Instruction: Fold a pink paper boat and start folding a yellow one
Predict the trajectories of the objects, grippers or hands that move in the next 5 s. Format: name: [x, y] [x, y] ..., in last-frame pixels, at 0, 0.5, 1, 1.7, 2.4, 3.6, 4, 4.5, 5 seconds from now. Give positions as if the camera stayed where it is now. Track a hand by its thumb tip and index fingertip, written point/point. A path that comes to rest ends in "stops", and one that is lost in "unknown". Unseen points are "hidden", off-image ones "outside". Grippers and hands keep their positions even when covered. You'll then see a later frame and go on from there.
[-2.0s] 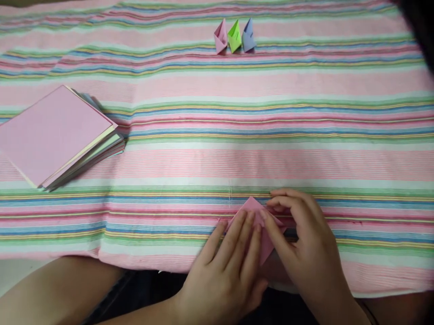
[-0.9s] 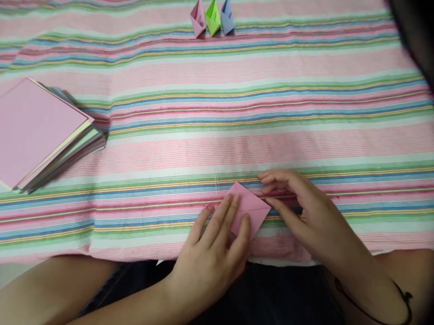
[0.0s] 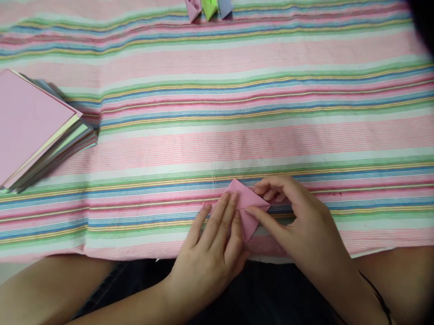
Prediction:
folded pink paper: [240, 209] [240, 209] [239, 209] [242, 212] [246, 208] [236, 232] [238, 232] [238, 224] [239, 220]
left hand: [247, 244]/[240, 214] [248, 245]/[241, 214] [249, 246]/[241, 214] [228, 213]/[229, 182] [223, 185]/[223, 175] [234, 246]/[225, 231] [225, 245]/[234, 225] [252, 280]/[249, 240] [253, 282]/[249, 239]
right hand: [257, 203]/[258, 188] [253, 204]/[254, 187] [270, 196]/[267, 182] [258, 203]/[259, 186] [240, 224]/[238, 222] [248, 221]/[243, 221] [241, 209]/[237, 207] [243, 208]/[236, 202] [238, 204]/[234, 202]

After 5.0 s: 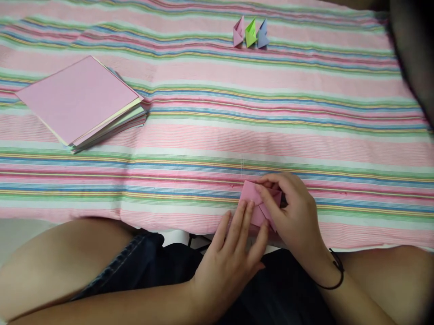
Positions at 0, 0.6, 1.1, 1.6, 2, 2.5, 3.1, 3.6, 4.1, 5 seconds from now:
left hand: [265, 263]/[267, 220] [265, 269]/[272, 229] [269, 267]/[274, 227] [258, 265]/[273, 236] [250, 262]/[271, 232] [246, 258]/[265, 230] [246, 257]/[264, 228] [249, 258]/[262, 227] [256, 264]/[253, 236] [251, 255]/[248, 231]
right hand: [261, 187]/[258, 184] [260, 187]/[256, 183] [257, 187]/[257, 185] [259, 187]/[258, 184] [259, 186]/[256, 183] [261, 187]/[258, 183] [249, 196]/[256, 199] [247, 196]/[251, 193] [246, 196]/[254, 196] [247, 197]/[254, 194]

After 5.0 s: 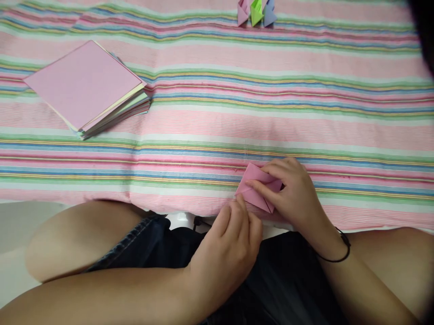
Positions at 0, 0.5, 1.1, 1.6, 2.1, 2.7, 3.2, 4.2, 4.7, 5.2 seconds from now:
left hand: [252, 233]/[249, 212] [247, 226]/[240, 197] [245, 212]/[243, 200] [240, 205]/[239, 201] [243, 206]/[243, 199] [253, 214]/[251, 199] [253, 211]/[254, 191] [261, 208]/[261, 186] [268, 200]/[273, 176] [270, 198]/[276, 173]
right hand: [248, 180]/[256, 179] [248, 180]/[255, 179] [246, 180]/[252, 175] [247, 179]/[254, 179] [262, 174]/[257, 165] [258, 174]/[256, 168] [259, 172]/[254, 167] [278, 184]/[272, 164] stops

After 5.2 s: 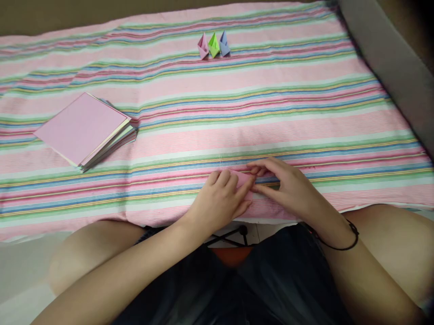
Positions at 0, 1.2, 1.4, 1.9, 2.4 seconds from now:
folded pink paper: [239, 186] [233, 187] [240, 178] [240, 176] [247, 158]
left hand: [249, 199]/[252, 175] [237, 198]/[229, 172] [247, 190]/[239, 191] [240, 180]/[230, 185] [247, 161]/[232, 167]
right hand: [254, 183]/[246, 170] [241, 190]/[240, 171] [248, 190]/[246, 182] [250, 176]/[249, 180] [248, 159]/[247, 154]

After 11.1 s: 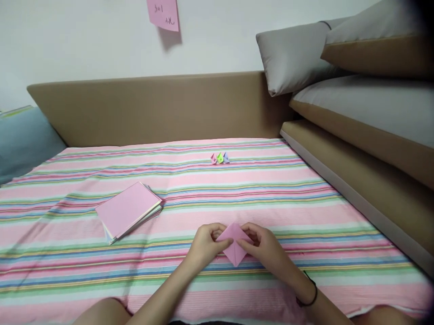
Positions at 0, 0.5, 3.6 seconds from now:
folded pink paper: [235, 244] [236, 243] [234, 228]

